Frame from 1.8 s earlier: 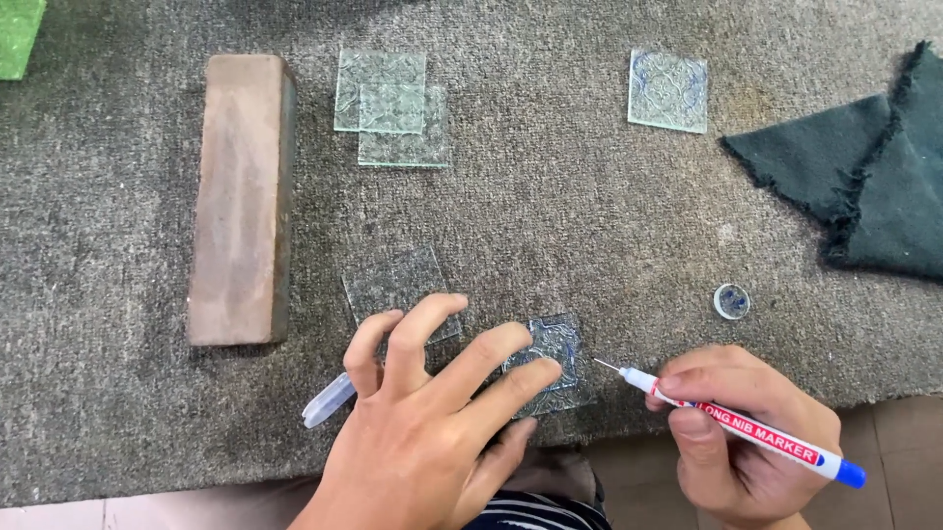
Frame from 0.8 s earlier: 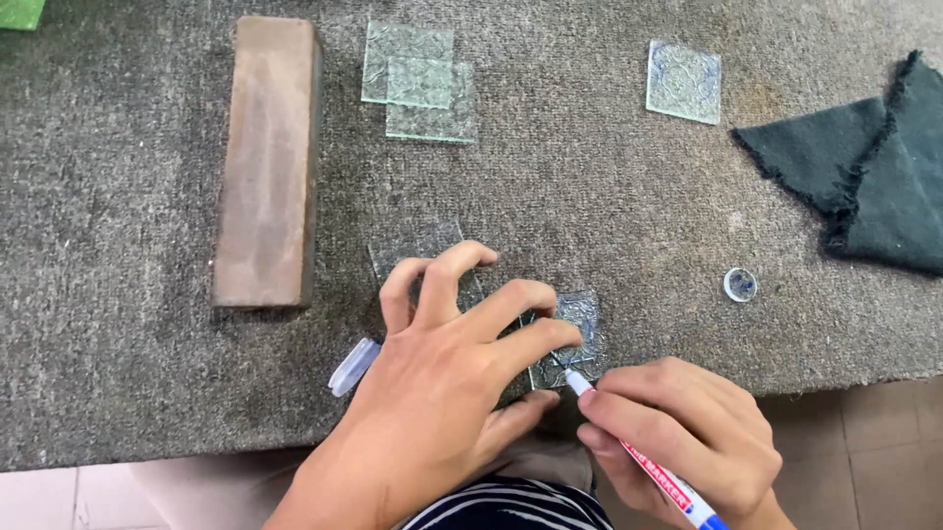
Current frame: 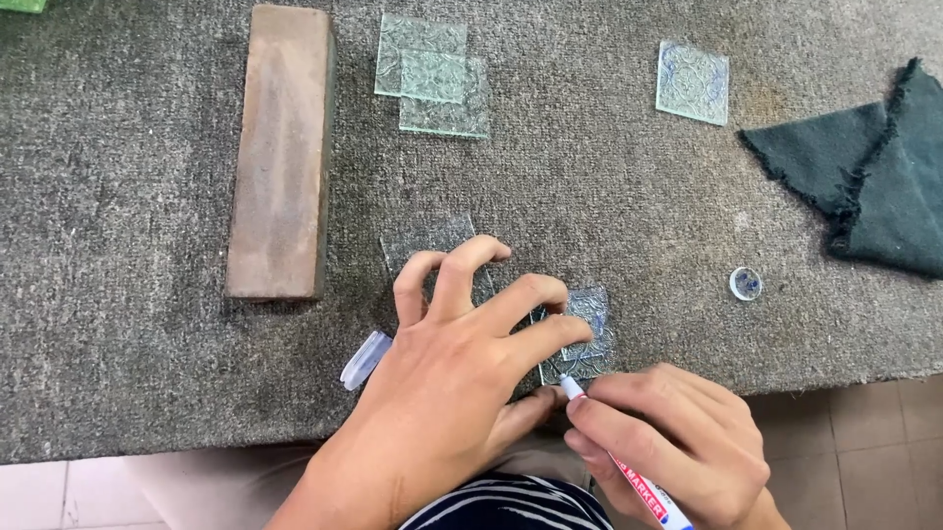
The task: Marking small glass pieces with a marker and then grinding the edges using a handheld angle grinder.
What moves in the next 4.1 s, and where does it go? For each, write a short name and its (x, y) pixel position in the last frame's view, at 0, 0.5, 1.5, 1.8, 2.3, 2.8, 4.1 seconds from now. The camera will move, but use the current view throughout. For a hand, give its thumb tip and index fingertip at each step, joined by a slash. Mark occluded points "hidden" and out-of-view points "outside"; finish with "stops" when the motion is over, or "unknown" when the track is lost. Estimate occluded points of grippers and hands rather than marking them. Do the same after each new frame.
white long-nib marker with blue end: (634, 474) (646, 470) (669, 460) (718, 404) (747, 369) (740, 379) (751, 359)
shaped glass template with blue ink: (582, 322) (582, 321) (585, 327) (585, 322) (601, 313) (612, 314) (619, 316)
left hand: (557, 396)/(581, 337) (565, 395)/(583, 338) (567, 395)/(586, 341) (566, 396)/(583, 342) (567, 388)/(588, 338) (568, 390)/(586, 345) (577, 386)/(588, 341)
right hand: (583, 426)/(578, 422) (596, 433)/(588, 420) (607, 420)/(605, 410) (654, 382)/(642, 384) (695, 351)/(676, 349) (683, 358)/(664, 359) (694, 341)/(679, 344)

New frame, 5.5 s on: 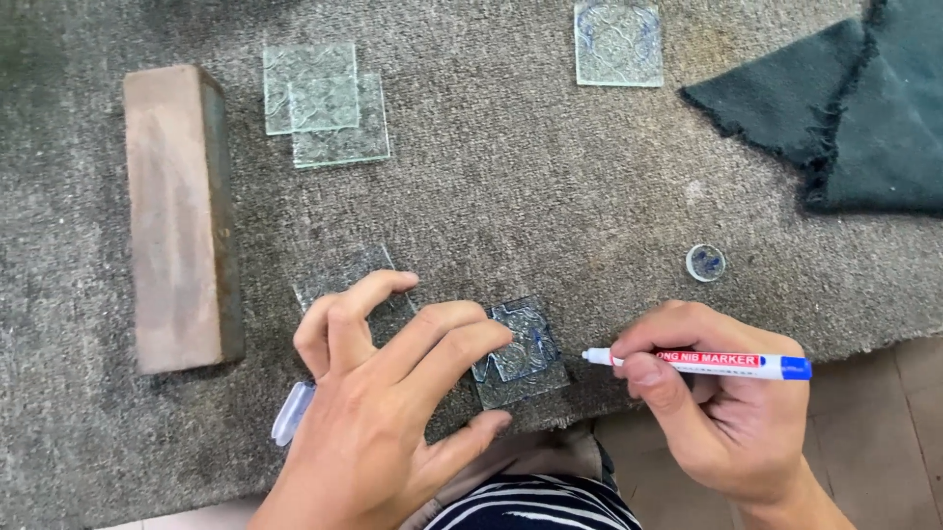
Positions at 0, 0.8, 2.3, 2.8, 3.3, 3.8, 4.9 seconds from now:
white long-nib marker with blue end: (695, 362) (695, 358) outside outside (110, 368) (97, 337) (97, 337)
translucent marker cap: (292, 414) (292, 414) outside (173, 527) (44, 446) (60, 433) (60, 433)
shaped glass template with blue ink: (517, 340) (517, 340) (491, 369) (491, 369) (494, 345) (558, 228) (558, 228)
left hand: (503, 410)/(498, 346) (506, 413)/(498, 350) outside outside (37, 441)/(18, 455) (87, 444)/(33, 430) outside/(422, 360)
right hand: (634, 354)/(619, 360) (633, 352)/(623, 361) outside outside (506, 398)/(492, 308) (611, 263)/(632, 166) (708, 249)/(713, 184)

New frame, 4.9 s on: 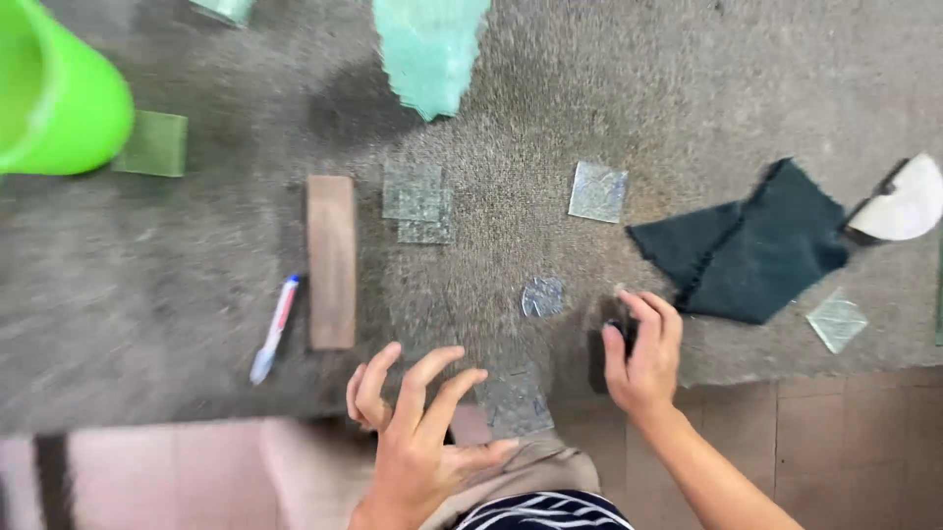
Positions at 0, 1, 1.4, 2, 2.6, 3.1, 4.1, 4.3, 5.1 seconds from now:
white long-nib marker with blue end: (280, 315) (248, 332) (557, 511) (573, 350) (586, 337) (584, 338) (579, 349) (577, 352) (590, 343)
translucent marker cap: (262, 365) hidden hidden (469, 394) (472, 367) stops
square textured glass piece: (516, 402) (516, 402) (516, 402) (516, 402) (495, 355) stops
left hand: (515, 447)/(479, 380) (224, 382)/(226, 369) outside (512, 411)/(462, 390) (474, 375)/(462, 360) (473, 377)/(461, 359) (482, 374)/(460, 358) stops
right hand: (614, 326)/(626, 294) (494, 404)/(486, 417) (500, 503)/outside (538, 342)/(551, 349) (547, 321)/(578, 334) (543, 324)/(573, 336) (539, 340)/(572, 349) (537, 344)/(571, 350) (552, 330)/(581, 342)

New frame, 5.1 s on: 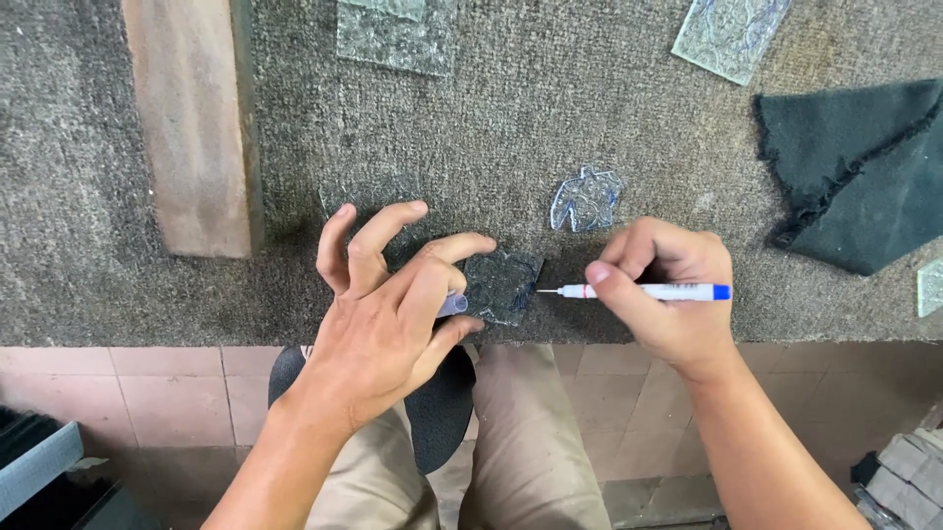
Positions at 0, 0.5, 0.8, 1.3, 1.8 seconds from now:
white long-nib marker with blue end: (644, 291) (709, 493) outside hidden outside
translucent marker cap: (452, 305) (449, 502) outside hidden outside
square textured glass piece: (501, 287) (503, 322) stops
left hand: (475, 320)/(442, 299) (458, 522)/(459, 499) outside unknown
right hand: (591, 264)/(637, 293) (677, 489)/(678, 473) outside unknown

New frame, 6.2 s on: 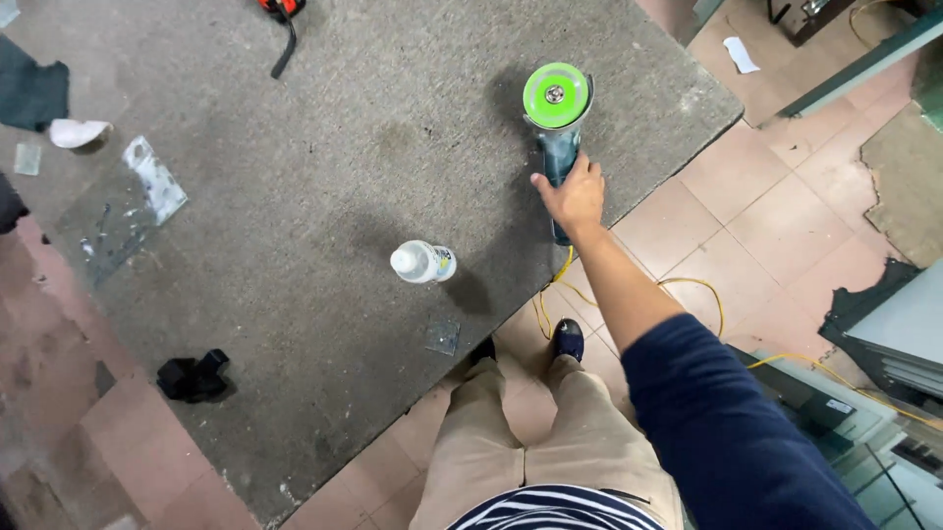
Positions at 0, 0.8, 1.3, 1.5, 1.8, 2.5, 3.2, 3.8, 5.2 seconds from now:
square textured glass piece: (442, 337) (442, 337) (442, 337) (442, 337) (442, 337) (442, 337) (437, 336) (429, 309) (429, 304)
angle grinder with green disc: (558, 140) (687, 322) (669, 315) (667, 299) (676, 314) (692, 340) (667, 384) (622, 404) (521, 249)
white plastic Revive bottle: (426, 262) (292, 258) stops
left hand: (340, 502)/(313, 468) (319, 256)/(279, 250) (645, 437)/(616, 363) (661, 417)/(622, 346) (660, 421)/(626, 368) (690, 424)/(645, 378) (453, 353)/(415, 333) (435, 328)/(414, 299) (518, 317)/(493, 293)
right hand: (537, 176)/(580, 155) (642, 332)/(664, 319) (711, 321)/(687, 313) (722, 317)/(650, 278) (716, 321)/(631, 319) (683, 325)/(651, 330) (661, 376)/(643, 376) (622, 399)/(606, 387) (491, 266)/(529, 279)

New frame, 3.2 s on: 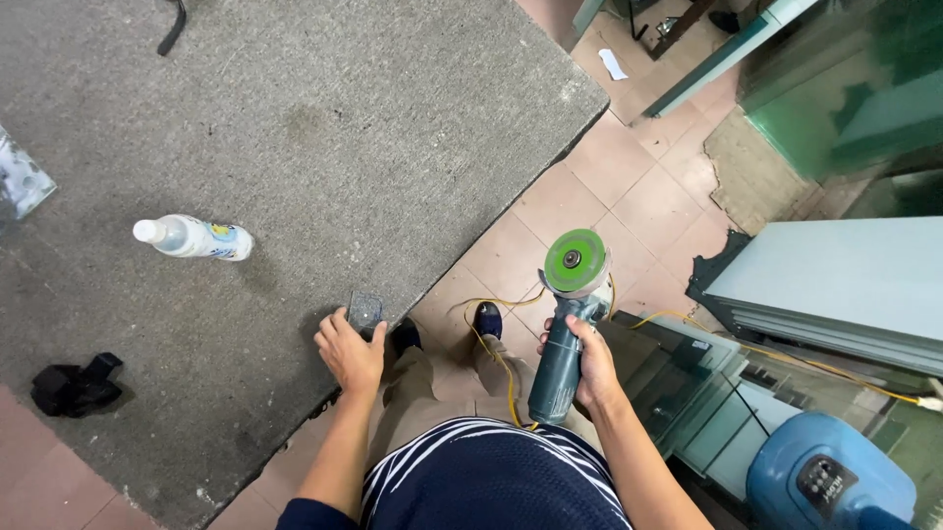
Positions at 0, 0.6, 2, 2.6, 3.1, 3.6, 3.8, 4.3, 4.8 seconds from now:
square textured glass piece: (364, 312) (355, 288) (354, 282) (350, 283) (347, 285) (385, 257) (428, 259) (504, 168) (500, 161)
angle grinder with green disc: (567, 319) (533, 339) (439, 223) (439, 236) (433, 232) (423, 221) (423, 221) (435, 219) (433, 219)
left hand: (381, 328)/(342, 312) (362, 307)/(338, 280) (441, 286)/(416, 267) (417, 285)/(401, 266) (365, 291)/(341, 266) (403, 272)/(373, 236) (440, 272)/(416, 236) (446, 248)/(414, 228) (436, 251)/(411, 224)
right hand: (562, 315)/(550, 320) (533, 336)/(520, 332) (412, 240)/(449, 252) (415, 243)/(454, 253) (409, 247)/(449, 253) (439, 256)/(435, 261) (431, 266)/(427, 263) (504, 170)/(504, 172) (503, 158)/(503, 164)

